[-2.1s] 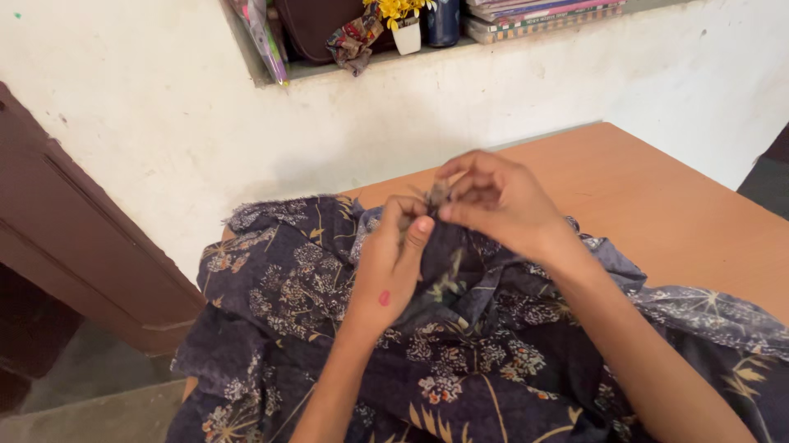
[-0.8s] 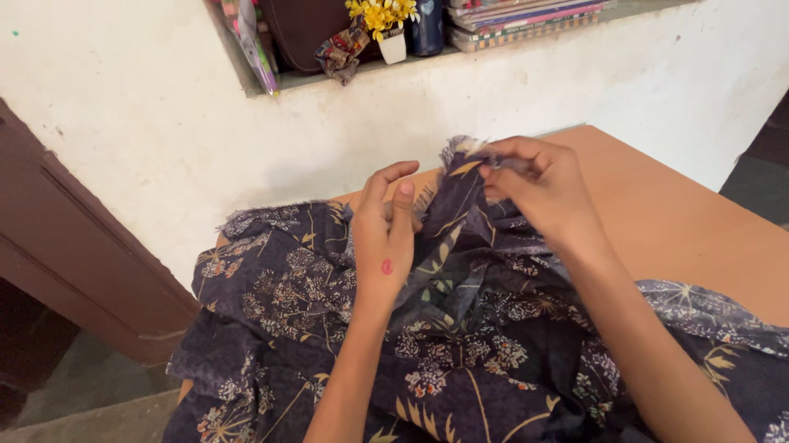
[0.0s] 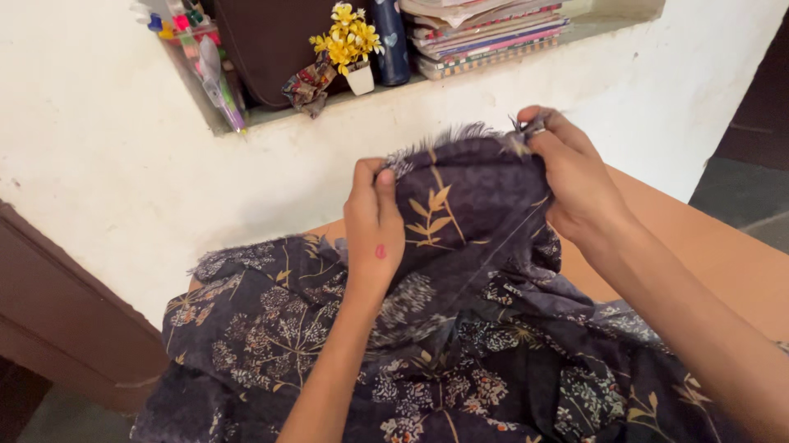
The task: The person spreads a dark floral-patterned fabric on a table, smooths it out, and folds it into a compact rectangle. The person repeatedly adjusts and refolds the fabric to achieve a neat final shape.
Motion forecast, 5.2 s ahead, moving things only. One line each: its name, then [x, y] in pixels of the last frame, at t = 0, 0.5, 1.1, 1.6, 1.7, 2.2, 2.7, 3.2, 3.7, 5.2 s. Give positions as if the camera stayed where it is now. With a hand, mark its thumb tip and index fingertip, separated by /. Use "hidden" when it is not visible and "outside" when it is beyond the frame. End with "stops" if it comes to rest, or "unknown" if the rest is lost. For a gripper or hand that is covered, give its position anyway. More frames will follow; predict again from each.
dark floral-patterned fabric: [450, 332] [472, 340] [462, 331] [461, 343] [464, 349] [458, 383] [454, 397] [454, 344] [524, 266] [497, 281]
left hand: [388, 167]/[388, 167] [536, 158]/[533, 150] [460, 111]/[443, 103] [401, 62]/[423, 63] [395, 59]/[413, 43] [373, 58]/[381, 35] [347, 62]/[343, 55] [291, 40]/[283, 28] outside [448, 224]/[427, 208]
right hand: [528, 134]/[522, 119] [545, 103]/[553, 78] [526, 255]/[520, 243] [534, 282]/[517, 258] [513, 298]/[497, 260] [450, 312]/[445, 279] [382, 302]/[403, 306] [538, 246]/[546, 235] outside/[762, 17] [564, 229]/[554, 206]

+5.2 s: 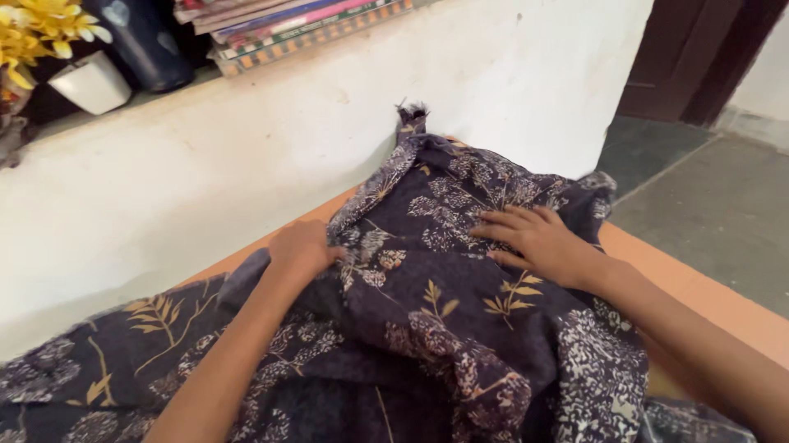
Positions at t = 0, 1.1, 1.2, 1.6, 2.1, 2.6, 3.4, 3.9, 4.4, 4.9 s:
dark floral-patterned fabric: [413, 332] [406, 307] [406, 308] [416, 304] [407, 282] [390, 322] [362, 426] [332, 416] [342, 385] [333, 391]
left hand: [346, 256]/[319, 236] [354, 214]/[320, 208] [356, 212]/[325, 207] [310, 232]/[274, 201] [321, 168]/[279, 140] [257, 241]/[243, 234] [127, 427]/[112, 413] outside outside [45, 399]/[22, 414]
right hand: [489, 257]/[475, 223] [536, 195]/[578, 195] [548, 196]/[588, 195] [533, 165]/[573, 138] [527, 125]/[577, 87] [502, 214]/[505, 179] [186, 404]/[184, 378] [305, 285]/[311, 271] [327, 283]/[330, 271] [286, 287]/[286, 280]

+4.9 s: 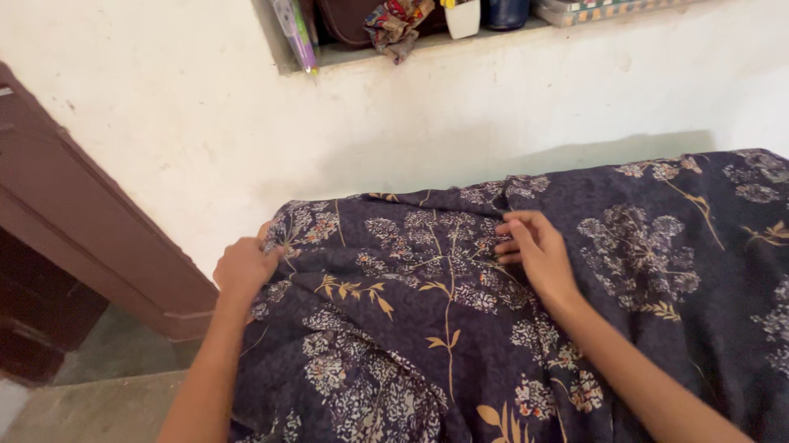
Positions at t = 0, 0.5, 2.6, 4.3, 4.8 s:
dark floral-patterned fabric: [518, 326] [516, 313] [505, 337] [501, 370] [494, 364]
left hand: [282, 251]/[261, 256] [184, 222]/[177, 230] [283, 332]/[265, 308] outside outside
right hand: [514, 221]/[505, 217] [700, 215]/[724, 192] [594, 227]/[603, 197] [670, 245]/[678, 231] unknown

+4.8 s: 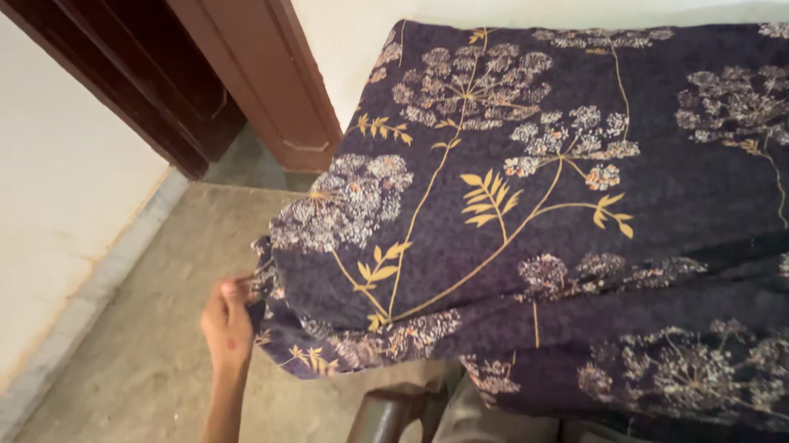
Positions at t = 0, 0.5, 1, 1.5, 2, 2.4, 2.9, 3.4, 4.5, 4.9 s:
dark floral-patterned fabric: [567, 209] [564, 221] [615, 231] [613, 223] [612, 213] [628, 201] [673, 187] [630, 194] [671, 180] [642, 189]
left hand: [234, 283]/[247, 280] [205, 340]/[201, 337] [576, 394]/[566, 316] [644, 418]/[648, 383] [777, 285]/[766, 245] outside outside [740, 212]/[733, 202] [784, 272]/[785, 242] outside

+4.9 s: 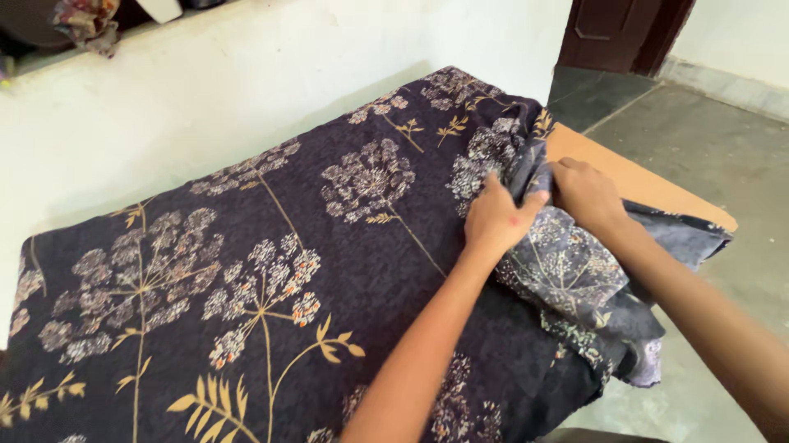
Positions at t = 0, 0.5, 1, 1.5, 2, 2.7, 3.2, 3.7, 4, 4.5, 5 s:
dark floral-patterned fabric: [357, 271] [374, 261] [358, 263] [353, 261] [357, 252] [343, 261] [312, 271] [315, 278] [297, 258] [313, 282] [306, 312]
left hand: [534, 195]/[491, 173] [390, 189]/[392, 178] [448, 162]/[442, 176] [413, 176]/[422, 175] [428, 183]/[426, 171] [172, 231]/[146, 214] [130, 229]/[117, 230] [155, 222]/[151, 229] [215, 214]/[204, 209] [266, 259]/[245, 230] [50, 320]/[27, 310]
right hand: [553, 188]/[551, 178] [593, 149]/[598, 138] [559, 125]/[558, 120] [510, 129]/[522, 106] [506, 108]/[514, 106] [447, 107]/[456, 91] [430, 126]/[439, 120] [394, 122]/[407, 105] [302, 205]/[296, 175] [315, 259]/[292, 234] [246, 277]/[243, 236]

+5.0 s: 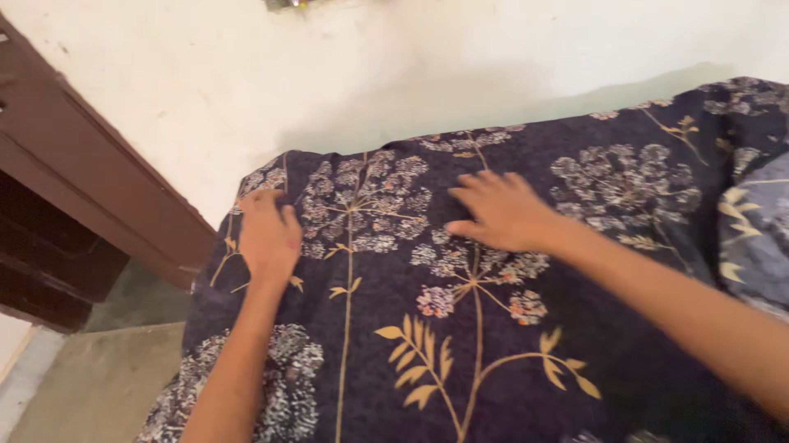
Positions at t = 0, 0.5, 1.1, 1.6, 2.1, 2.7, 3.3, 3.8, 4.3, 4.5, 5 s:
dark floral-patterned fabric: [493, 289] [471, 276] [474, 270] [460, 273] [460, 273] [451, 270] [461, 273] [459, 272] [461, 269] [452, 283] [474, 295]
left hand: [291, 206]/[278, 192] [239, 197]/[234, 208] [251, 184]/[258, 198] [224, 186]/[243, 199] [229, 197]/[248, 217] [254, 185]/[256, 172] [232, 177]/[231, 169] [236, 196]/[225, 174] [295, 183]/[272, 173] [323, 195]/[302, 177] [342, 204]/[316, 180]
right hand: [450, 230]/[455, 189] [295, 230]/[301, 194] [327, 213]/[329, 194] [329, 219]/[328, 200] [329, 219]/[327, 200] [329, 218]/[328, 200] [335, 214]/[334, 195] [368, 189]/[376, 164] [348, 210]/[344, 185] [363, 200]/[364, 175] [482, 182]/[483, 155]

